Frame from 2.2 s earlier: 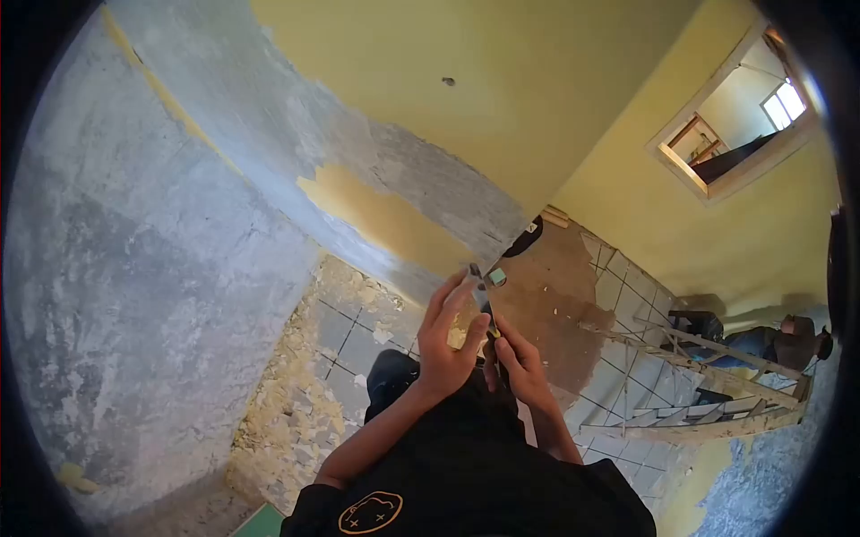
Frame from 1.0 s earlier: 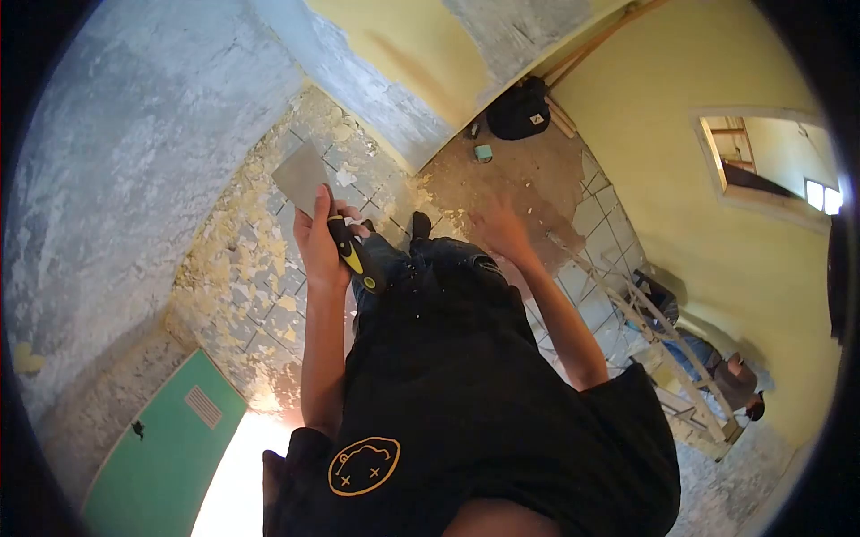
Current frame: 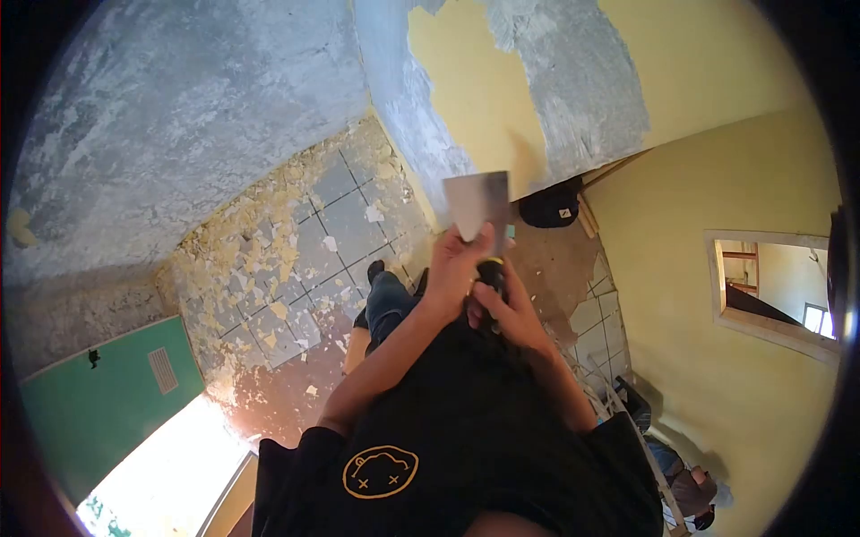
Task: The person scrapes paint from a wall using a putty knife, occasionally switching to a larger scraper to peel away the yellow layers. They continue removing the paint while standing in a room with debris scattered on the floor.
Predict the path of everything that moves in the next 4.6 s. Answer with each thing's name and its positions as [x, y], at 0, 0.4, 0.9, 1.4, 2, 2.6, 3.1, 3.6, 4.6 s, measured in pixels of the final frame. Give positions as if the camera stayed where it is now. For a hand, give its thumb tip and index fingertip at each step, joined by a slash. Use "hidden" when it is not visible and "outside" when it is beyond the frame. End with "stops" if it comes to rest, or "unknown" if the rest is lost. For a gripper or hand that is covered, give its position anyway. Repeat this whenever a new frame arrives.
putty knife with black and yellow handle: [485, 239] [535, 246] [550, 212] [548, 204] [560, 219] [570, 211] [568, 199] [567, 180] [573, 178]
left hand: [478, 224]/[482, 218] [529, 244]/[517, 201] [560, 238]/[552, 192] [556, 235]/[548, 189] [566, 244]/[562, 193] [569, 230]/[566, 176] [562, 220]/[563, 162] [561, 209]/[565, 153] [568, 199]/[570, 143]
right hand: [471, 292]/[469, 254] [536, 287]/[538, 253] [542, 269]/[544, 241] [538, 268]/[545, 240] [543, 277]/[551, 248] [548, 263]/[557, 234] [541, 258]/[557, 229] [544, 247]/[560, 220] [548, 235]/[561, 207]

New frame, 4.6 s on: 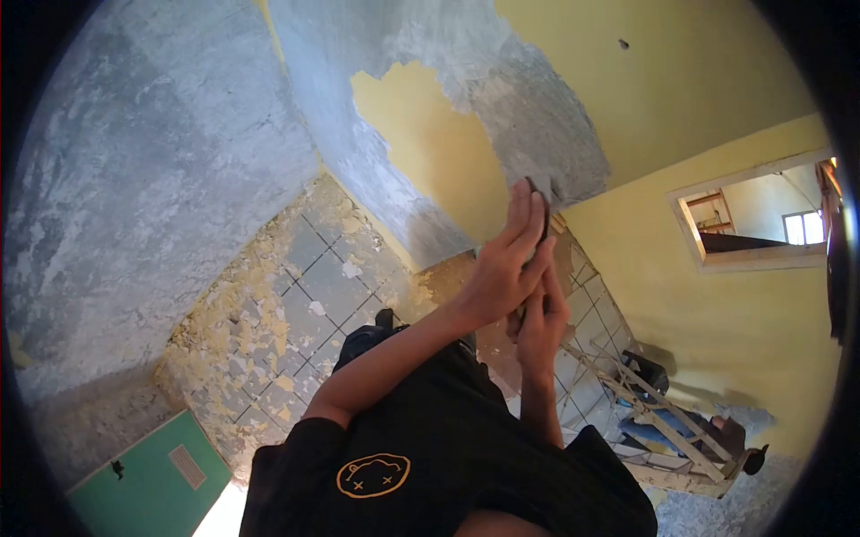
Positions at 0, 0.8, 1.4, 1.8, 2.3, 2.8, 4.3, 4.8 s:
putty knife with black and yellow handle: [546, 217] [530, 212] [526, 197] [527, 180] [535, 194] [525, 175] [529, 164] [524, 188]
left hand: [546, 240]/[537, 190] [533, 229]/[523, 180] [527, 218]/[518, 166] [529, 208]/[520, 158] [534, 225]/[528, 171] [526, 208]/[517, 153] [532, 192]/[522, 134] [533, 204]/[521, 153]
right hand: [534, 273]/[539, 242] [517, 271]/[522, 242] [515, 260]/[521, 229] [513, 246]/[523, 217] [520, 257]/[530, 226] [513, 251]/[522, 221] [517, 237]/[520, 209] [514, 243]/[519, 215]

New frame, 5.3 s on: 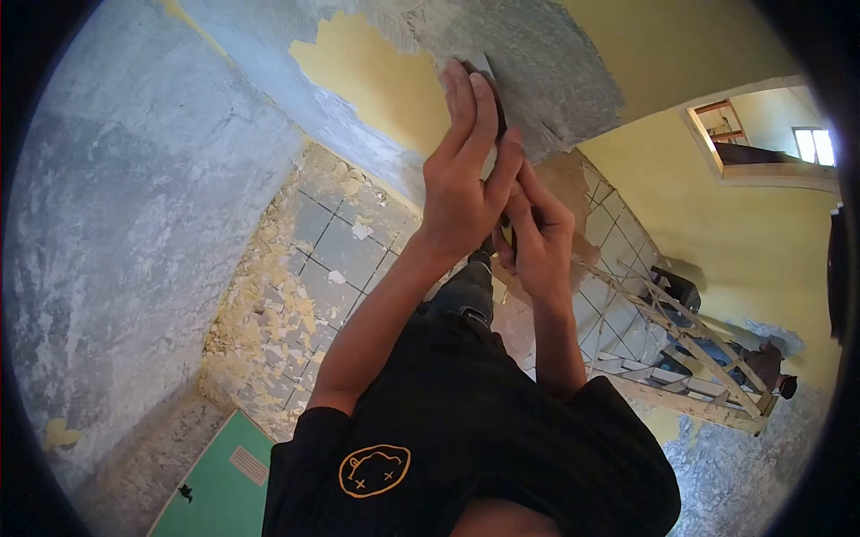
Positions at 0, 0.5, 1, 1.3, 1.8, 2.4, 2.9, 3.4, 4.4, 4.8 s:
putty knife with black and yellow handle: [499, 110] [520, 132] [487, 109] [495, 114] [493, 101] [499, 125] [495, 133] [483, 129] [452, 105] [472, 130]
left hand: [514, 135]/[482, 78] [525, 162]/[508, 105] [496, 139]/[472, 80] [504, 146]/[483, 85] [507, 131]/[477, 67] [512, 154]/[485, 96] [496, 146]/[472, 100] [494, 152]/[470, 110] [467, 120]/[440, 86] [479, 137]/[459, 102]
right hand: [505, 187]/[503, 150] [511, 202]/[511, 165] [494, 199]/[496, 163] [498, 205]/[499, 168] [497, 182]/[497, 149] [512, 197]/[508, 159] [499, 180]/[490, 151] [495, 185]/[484, 156] [479, 169]/[470, 138] [486, 182]/[477, 152]

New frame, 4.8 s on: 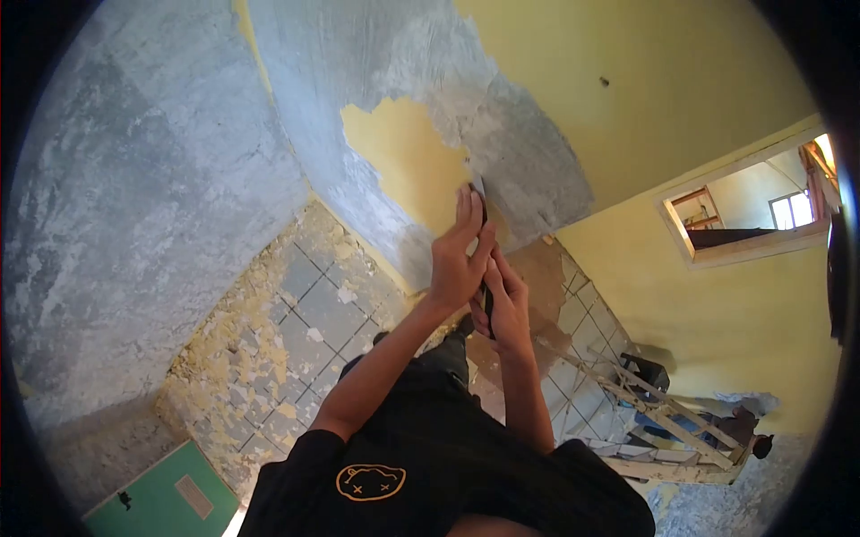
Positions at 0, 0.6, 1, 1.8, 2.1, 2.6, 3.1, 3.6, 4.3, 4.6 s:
putty knife with black and yellow handle: [482, 212] [467, 190] [480, 208] [471, 197] [469, 208] [470, 195] [470, 197] [469, 208] [456, 172] [476, 192]
left hand: [488, 218]/[476, 189] [476, 210]/[463, 182] [486, 211]/[472, 182] [479, 208]/[465, 179] [478, 220]/[463, 186] [474, 200]/[458, 171] [478, 210]/[464, 181] [476, 215]/[462, 184] [462, 186]/[450, 156] [480, 209]/[471, 173]
right hand: [488, 254]/[482, 230] [483, 245]/[473, 226] [490, 256]/[477, 236] [487, 251]/[476, 233] [482, 250]/[472, 229] [486, 232]/[473, 215] [484, 247]/[472, 226] [484, 252]/[473, 228] [467, 220]/[456, 200] [482, 247]/[474, 223]

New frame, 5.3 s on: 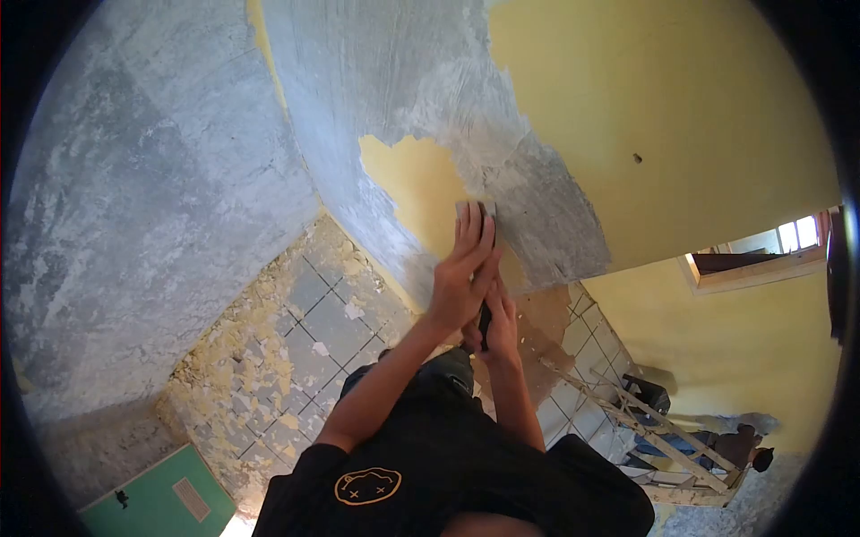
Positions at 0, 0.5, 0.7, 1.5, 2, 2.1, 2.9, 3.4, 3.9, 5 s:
putty knife with black and yellow handle: [492, 231] [485, 255] [476, 249] [428, 264] [467, 238] [470, 238] [469, 240] [413, 256] [399, 346] [490, 265]
left hand: [494, 253]/[491, 219] [492, 268]/[485, 234] [484, 263]/[472, 224] [414, 241]/[412, 217] [462, 214]/[456, 222] [465, 214]/[456, 222] [465, 215]/[454, 225] [403, 228]/[401, 239] [232, 308]/[231, 302] [494, 283]/[484, 235]
right hand: [491, 281]/[480, 259] [489, 296]/[477, 273] [478, 297]/[476, 268] [396, 293]/[397, 278] [451, 244]/[434, 244] [453, 244]/[436, 245] [454, 243]/[435, 245] [409, 264]/[402, 269] [390, 356]/[405, 335] [487, 307]/[487, 282]

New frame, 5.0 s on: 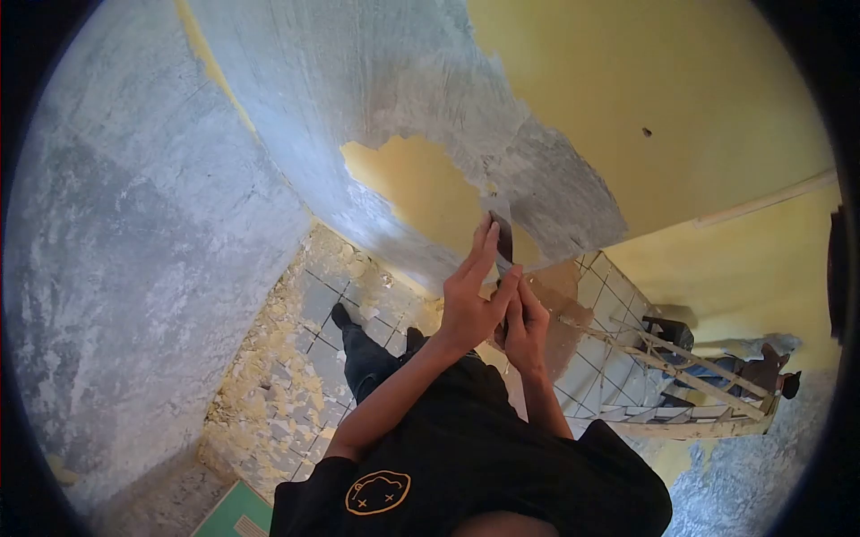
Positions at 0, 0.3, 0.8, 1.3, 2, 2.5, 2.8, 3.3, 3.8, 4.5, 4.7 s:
putty knife with black and yellow handle: [504, 251] [518, 242] [525, 242] [525, 234] [518, 229] [512, 219] [514, 222] [519, 220] [518, 218] [502, 203] [497, 194]
left hand: [513, 269]/[493, 223] [524, 267]/[508, 222] [533, 269]/[514, 223] [531, 259]/[513, 216] [524, 257]/[506, 212] [520, 252]/[500, 207] [523, 255]/[503, 207] [526, 251]/[507, 203] [520, 244]/[500, 197] unknown
right hand: [509, 291]/[503, 266] [519, 289]/[514, 266] [527, 290]/[519, 267] [532, 282]/[521, 260] [521, 278]/[516, 251] [519, 275]/[517, 247] [524, 277]/[520, 251] [528, 276]/[524, 249] [520, 270]/[518, 243] [509, 274]/[508, 247] [508, 254]/[505, 228]

